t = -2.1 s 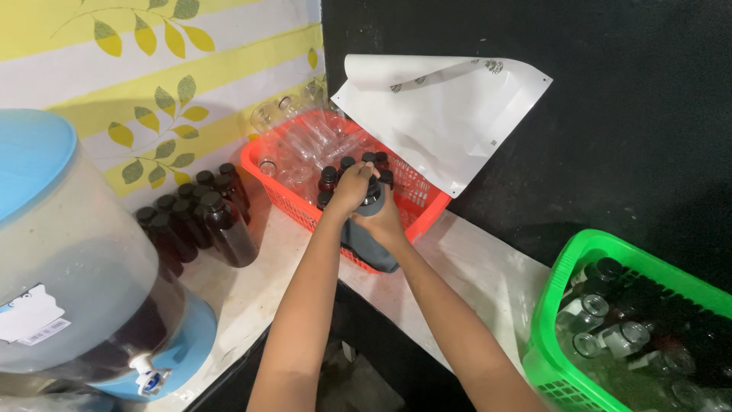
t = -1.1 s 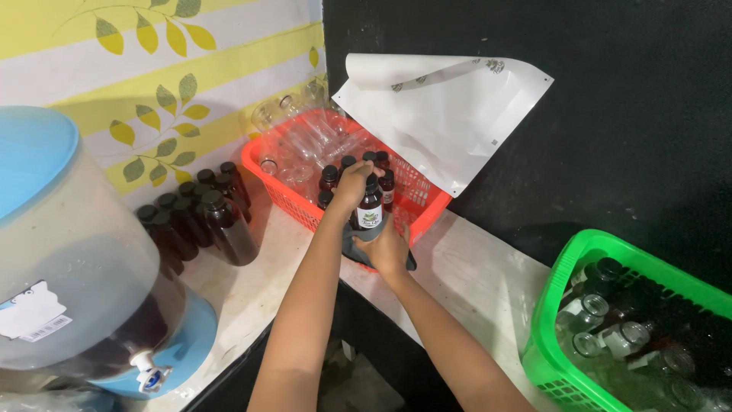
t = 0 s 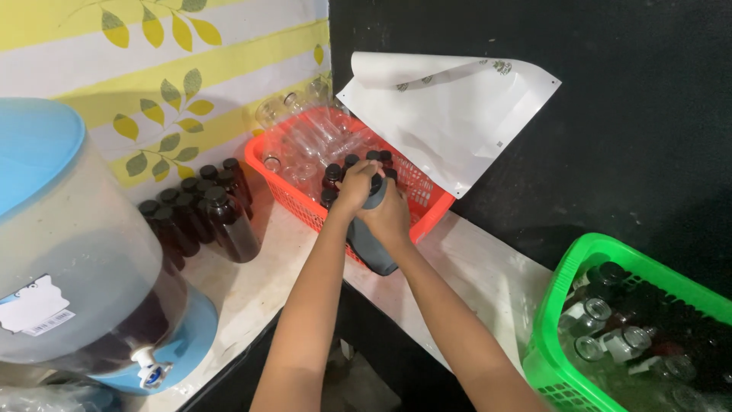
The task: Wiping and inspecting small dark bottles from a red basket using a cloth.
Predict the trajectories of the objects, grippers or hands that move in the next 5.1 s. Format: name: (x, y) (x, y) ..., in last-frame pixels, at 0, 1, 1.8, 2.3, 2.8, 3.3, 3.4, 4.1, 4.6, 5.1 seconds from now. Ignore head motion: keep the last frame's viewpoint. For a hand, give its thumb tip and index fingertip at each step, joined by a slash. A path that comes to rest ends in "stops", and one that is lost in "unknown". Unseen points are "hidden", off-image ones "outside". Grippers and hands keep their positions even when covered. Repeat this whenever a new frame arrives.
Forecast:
grey cloth: (369, 243) (366, 247) (369, 259) (371, 247) (371, 246) (364, 249) (364, 249) (372, 242) (368, 241) (365, 248)
left hand: (376, 161)/(385, 166) (373, 164)/(385, 177) (372, 164)/(382, 175) (372, 163)/(381, 176) (375, 166)/(381, 175) (373, 166)/(384, 182) (373, 166)/(384, 182) (377, 164)/(386, 179) (375, 164)/(384, 177) (376, 165)/(381, 175)
right hand: (346, 208)/(376, 186) (356, 233)/(385, 217) (361, 250)/(384, 223) (351, 225)/(379, 198) (353, 213)/(377, 185) (362, 243)/(390, 219) (360, 246)/(388, 222) (359, 204)/(380, 179) (359, 213)/(380, 192) (353, 236)/(387, 216)

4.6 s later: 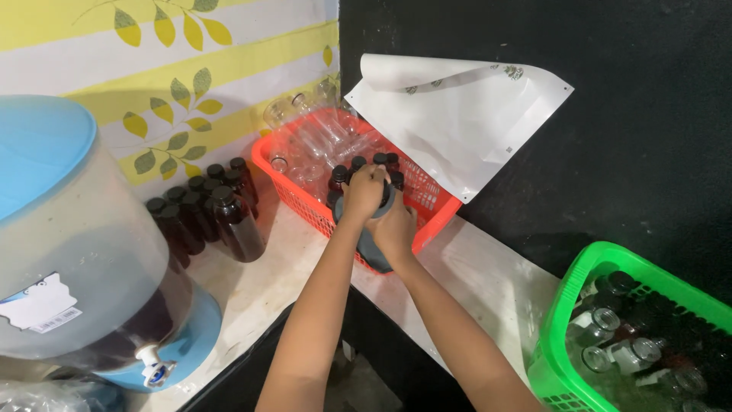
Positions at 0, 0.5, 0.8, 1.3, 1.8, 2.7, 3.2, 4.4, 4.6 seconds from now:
grey cloth: (373, 244) (370, 250) (369, 257) (376, 259) (377, 245) (377, 256) stops
left hand: (382, 166)/(392, 179) (384, 167)/(389, 177) (385, 165)/(386, 170) (383, 168)/(392, 181) (386, 168)/(395, 180) (382, 170)/(395, 153) (380, 172)/(398, 160) stops
right hand: (365, 215)/(387, 195) (358, 238)/(393, 218) (360, 247)/(389, 230) (358, 234)/(383, 207) (354, 213)/(381, 192) (360, 241)/(379, 221) (364, 227)/(383, 195) (362, 235)/(389, 211) (357, 219)/(386, 195)

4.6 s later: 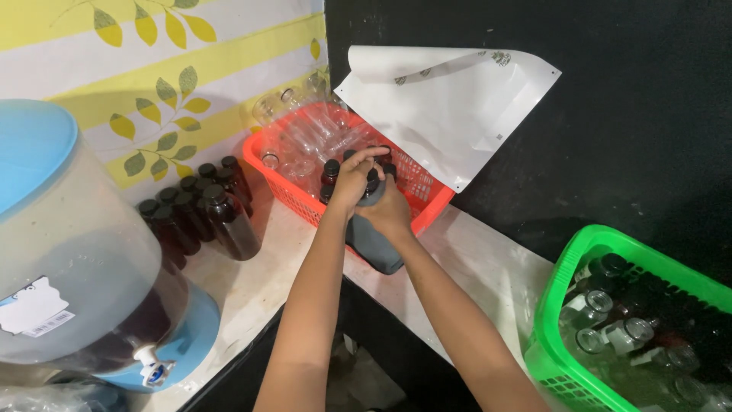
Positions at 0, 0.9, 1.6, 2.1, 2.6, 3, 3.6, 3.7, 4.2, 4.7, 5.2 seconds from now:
right hand: (347, 207)/(376, 182) (357, 234)/(386, 219) (353, 211)/(378, 183) (353, 224)/(384, 194) (350, 217)/(375, 182) (353, 227)/(381, 197) (352, 227)/(377, 196) (353, 217)/(377, 187) (351, 206)/(373, 180) (350, 224)/(382, 202) (347, 228)/(369, 196)

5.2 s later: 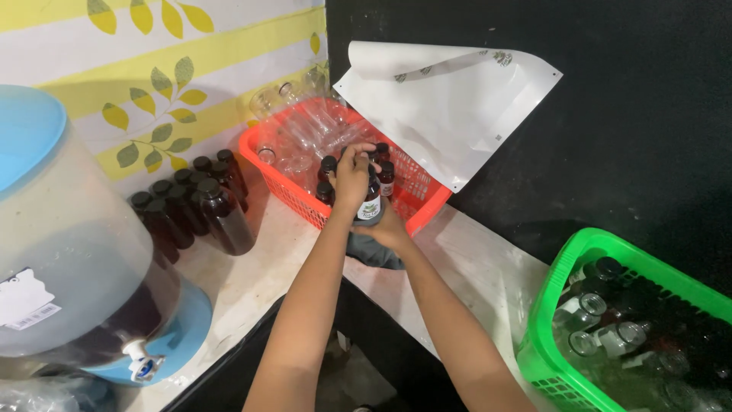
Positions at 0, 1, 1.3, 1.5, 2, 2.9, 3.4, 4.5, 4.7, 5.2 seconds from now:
grey cloth: (371, 248) (363, 241) (366, 246) (370, 247) (363, 236) (362, 245) (365, 234) (375, 216) (377, 221) (366, 236)
right hand: (342, 228)/(365, 196) (346, 224)/(373, 192) (345, 230)/(372, 195) (346, 226)/(373, 192) (341, 200)/(370, 173) (351, 233)/(375, 204) (343, 191)/(363, 166) (379, 167)/(383, 162) (368, 175)/(375, 164) (337, 199)/(363, 174)

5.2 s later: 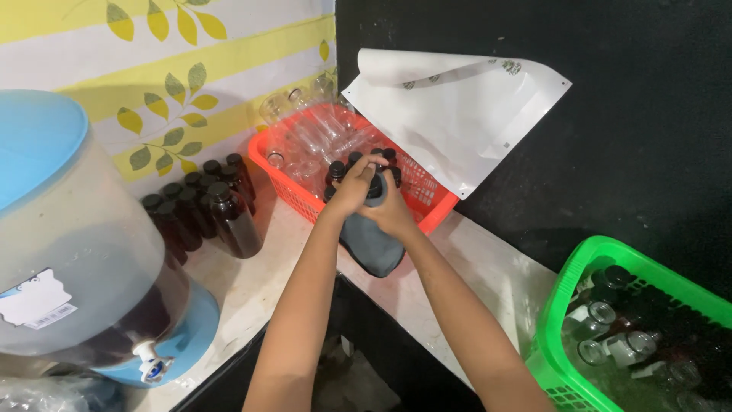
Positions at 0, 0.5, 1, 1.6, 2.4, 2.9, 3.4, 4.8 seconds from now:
right hand: (344, 204)/(370, 180) (347, 212)/(379, 184) (354, 234)/(384, 211) (346, 211)/(380, 183) (357, 240)/(387, 219) (352, 225)/(382, 194) (349, 215)/(376, 191) (349, 225)/(375, 200)

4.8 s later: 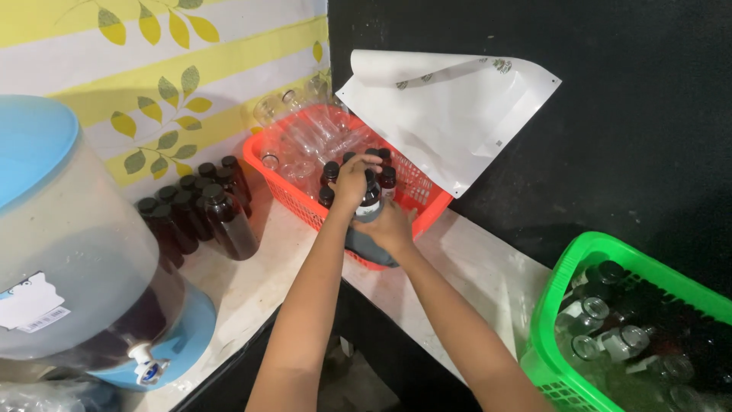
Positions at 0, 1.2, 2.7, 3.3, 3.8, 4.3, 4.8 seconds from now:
grey cloth: (366, 243) (368, 232) (359, 230) (355, 230) (352, 233) (352, 237) (362, 243)
left hand: (360, 163)/(380, 160) (368, 164)/(387, 158) (374, 163)/(389, 157) (372, 164)/(388, 160) (373, 165)/(390, 161) (379, 167)/(392, 160) (371, 165)/(376, 152)
right hand: (345, 223)/(371, 198) (347, 187)/(360, 173) (343, 197)/(372, 178) (349, 212)/(381, 190) (352, 223)/(380, 207) (351, 235)/(387, 214) (350, 216)/(379, 191)

